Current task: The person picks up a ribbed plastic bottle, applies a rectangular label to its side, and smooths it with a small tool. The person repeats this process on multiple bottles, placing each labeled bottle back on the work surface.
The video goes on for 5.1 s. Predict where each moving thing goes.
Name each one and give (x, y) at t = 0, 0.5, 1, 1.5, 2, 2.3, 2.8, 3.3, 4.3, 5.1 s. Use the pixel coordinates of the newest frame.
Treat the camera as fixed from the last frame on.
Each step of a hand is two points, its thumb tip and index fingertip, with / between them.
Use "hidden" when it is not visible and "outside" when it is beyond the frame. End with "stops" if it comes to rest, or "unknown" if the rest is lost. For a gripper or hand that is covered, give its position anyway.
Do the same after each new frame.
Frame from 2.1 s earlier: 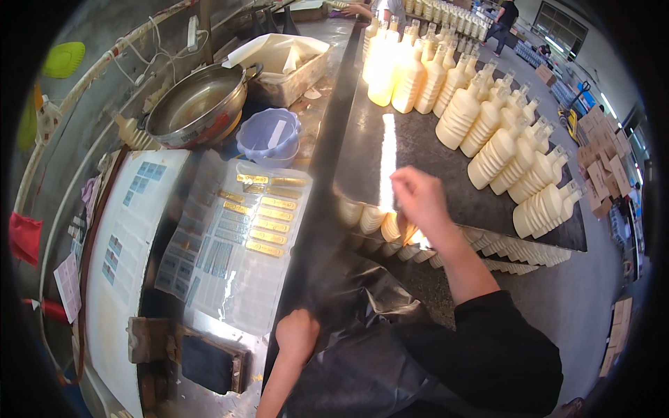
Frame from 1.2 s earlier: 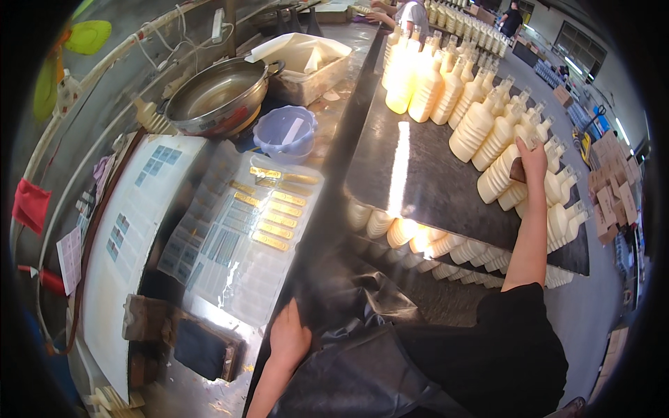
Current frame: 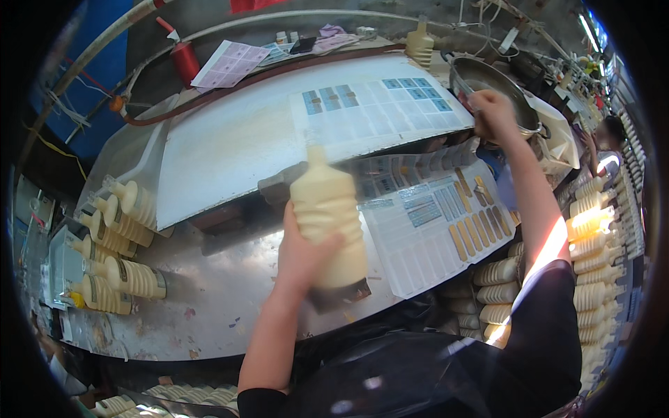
cream ribbed bottle: (328, 222) (315, 238) (309, 238) (312, 233) (310, 233) (319, 232) (316, 234) stops
brown scraper card: (481, 127) (486, 159) (488, 195) (488, 233) (447, 274) (441, 271) hidden hidden hidden (372, 210)
gray-green strip label: hidden hidden hidden hidden hidden hidden hidden (423, 256) (302, 199) (308, 207)
left hand: (335, 233)/(293, 201) (327, 261)/(275, 228) (313, 262)/(270, 226) (316, 258)/(275, 226) (311, 256)/(271, 226) (318, 267)/(284, 238) (409, 274)/(416, 266) (388, 275)/(395, 272) (279, 210)/(278, 196) (290, 213)/(279, 199)
right hand: (471, 97)/(468, 102) (482, 102)/(483, 104) (484, 106)/(495, 118) (463, 205)/(463, 213) (439, 242)/(435, 226) (437, 243)/(432, 227) (423, 248)/(418, 239) (430, 297)/(430, 276) (344, 210)/(334, 207) (355, 196)/(333, 196)

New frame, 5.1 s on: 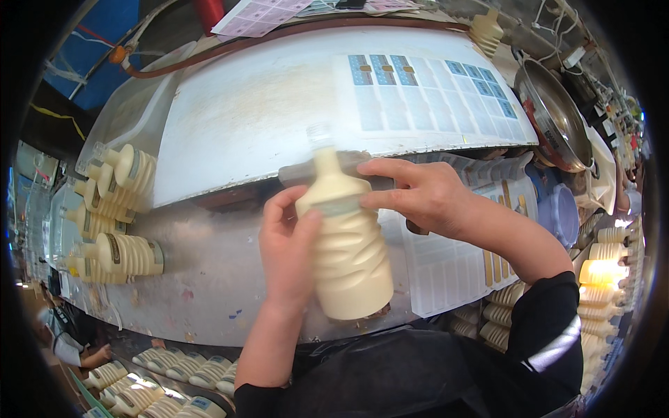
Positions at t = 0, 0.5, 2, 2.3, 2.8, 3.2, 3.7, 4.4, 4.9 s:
brown scraper card: (416, 226) (398, 253) (416, 244) (423, 244) (416, 254) (405, 264) (400, 258) (406, 251) (405, 280)
gray-green strip label: (339, 207) (336, 209) (354, 205) (359, 203) (348, 207) (332, 211) (331, 210) (329, 211) (325, 211)
left hand: (315, 213)/(303, 190) (305, 210)/(298, 189) (303, 212)/(304, 189) (304, 220)/(305, 193) (337, 243)/(317, 201) (325, 244)/(316, 200) (294, 209)/(297, 194) (294, 217)/(289, 194) (328, 245)/(307, 206)
right hand: (398, 201)/(373, 200) (362, 193)/(362, 184) (379, 182)/(373, 179) (388, 183)/(375, 179) (386, 205)/(367, 195) (382, 206)/(361, 192) (360, 198)/(361, 188) (372, 195)/(361, 185) (381, 215)/(364, 196)

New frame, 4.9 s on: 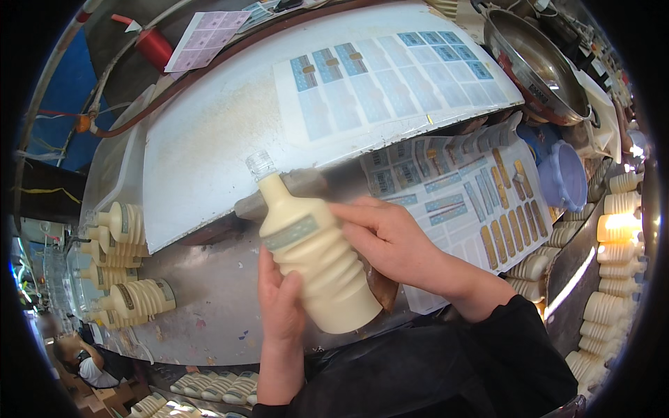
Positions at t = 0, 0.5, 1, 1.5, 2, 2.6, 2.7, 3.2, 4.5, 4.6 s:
brown scraper card: (384, 289) (391, 268) (381, 258) (374, 261) (380, 257) (377, 259) (376, 259) (377, 258) (278, 196) (301, 189)
gray-green strip label: (291, 233) (311, 225) (305, 226) (305, 227) (305, 228) (303, 228) (303, 228) (304, 228) (286, 236) (292, 235)
left hand: (297, 269)/(279, 228) (324, 263)/(278, 229) (267, 240)/(265, 221) (274, 237)/(266, 222) stops
right hand: (346, 228)/(328, 209) (350, 221)/(331, 209) (335, 205)/(334, 196) (327, 205)/(330, 197) (330, 202)/(327, 197) (325, 206)/(327, 198) (325, 206)/(327, 198) (324, 204)/(327, 197) (285, 188)/(287, 154) (305, 180)/(306, 147)

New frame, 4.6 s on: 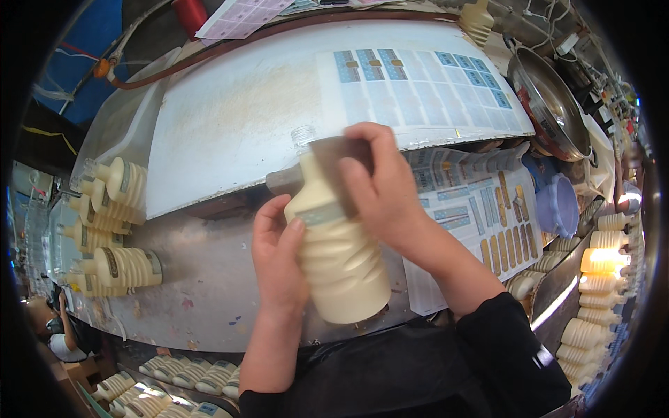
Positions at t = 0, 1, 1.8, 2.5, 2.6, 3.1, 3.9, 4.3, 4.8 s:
brown scraper card: (340, 170) (309, 163) (348, 172) (378, 158) (367, 166) (342, 169) (361, 160) (406, 143) (470, 116)
blue barcode label: (474, 77) (474, 77) (474, 77) (474, 77) (474, 77) (474, 77) (474, 77) (474, 77) (470, 98)
left hand: (297, 222)/(286, 197) (364, 246)/(309, 204) (336, 220)/(301, 196) (302, 232)/(284, 198) (325, 254)/(288, 206) (355, 261)/(299, 212) (359, 267)/(292, 210) (345, 278)/(292, 225) (355, 289)/(292, 239)
right hand: (347, 162)/(352, 132) (326, 168)/(319, 140) (353, 167)/(349, 133) (380, 156)/(385, 126) (372, 162)/(376, 131) (348, 160)/(345, 131) (371, 161)/(372, 134) (414, 137)/(408, 116) (474, 91)/(474, 94)

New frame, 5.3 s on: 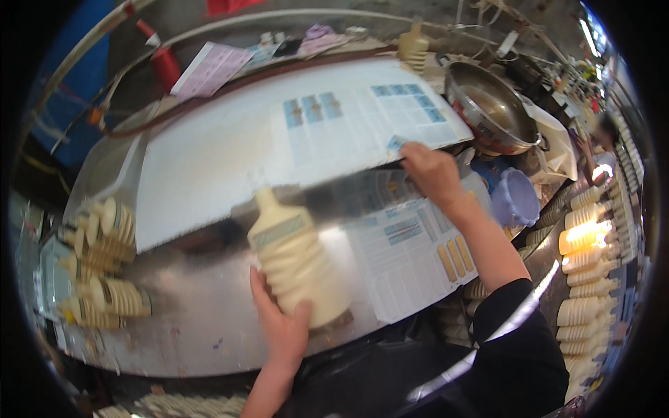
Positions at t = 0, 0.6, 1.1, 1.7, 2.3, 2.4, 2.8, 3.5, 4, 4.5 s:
brown scraper card: (414, 183) (395, 256) (369, 332) (360, 327) (361, 326) (361, 326) (362, 326) (362, 327) (323, 276) (326, 297)
blue barcode label: (397, 144) (311, 308) (316, 306) (314, 306) (314, 306) (314, 305) (314, 306) (315, 305) (315, 304) (312, 312)
left hand: (305, 301)/(257, 268) (294, 308)/(263, 275) (296, 300)/(265, 275) (304, 305)/(265, 276) (303, 306)/(267, 276) (304, 306)/(267, 276) (306, 308)/(266, 277) (315, 309)/(269, 276) (307, 307)/(268, 277) (291, 297)/(265, 276)
right hand: (408, 164)/(407, 155) (345, 315)/(327, 310) (348, 311)/(342, 292) (326, 302)/(341, 258) (328, 299)/(339, 257) (328, 299)/(339, 256) (329, 300)/(340, 256) (330, 294)/(339, 258) (339, 288)/(323, 282) (338, 302)/(335, 277)

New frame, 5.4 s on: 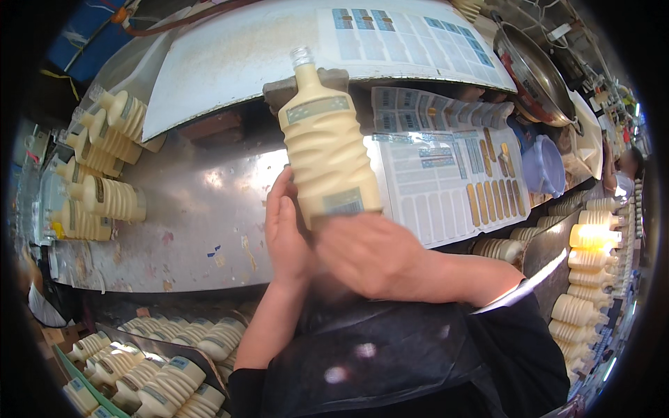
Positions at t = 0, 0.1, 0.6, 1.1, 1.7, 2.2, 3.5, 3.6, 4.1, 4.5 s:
brown scraper card: (375, 205) (377, 206) (387, 209) (382, 196) (345, 210) (379, 174) (411, 245) (417, 244) (439, 259) (454, 269)
gold strip label: (473, 204) (473, 204) (473, 204) (473, 204) (473, 204) (473, 204) (473, 204) (473, 204) (455, 209) (443, 220)
left hand: (283, 195)/(290, 167) (282, 196)/(289, 168) (297, 200)/(287, 173) (330, 217)/(285, 179) (316, 215)/(281, 181) (336, 227)/(290, 182) (328, 219)/(305, 184) (327, 219)/(307, 184) (334, 228)/(321, 197) (397, 240)/(408, 224)
right hand: (344, 266)/(330, 250) (354, 255)/(338, 243) (389, 220)/(390, 203) (386, 190)/(394, 169) (348, 216)/(356, 189) (391, 184)/(384, 169) (398, 201)/(392, 184) (404, 202)/(400, 187) (466, 242)/(466, 222) (448, 237)/(446, 229)

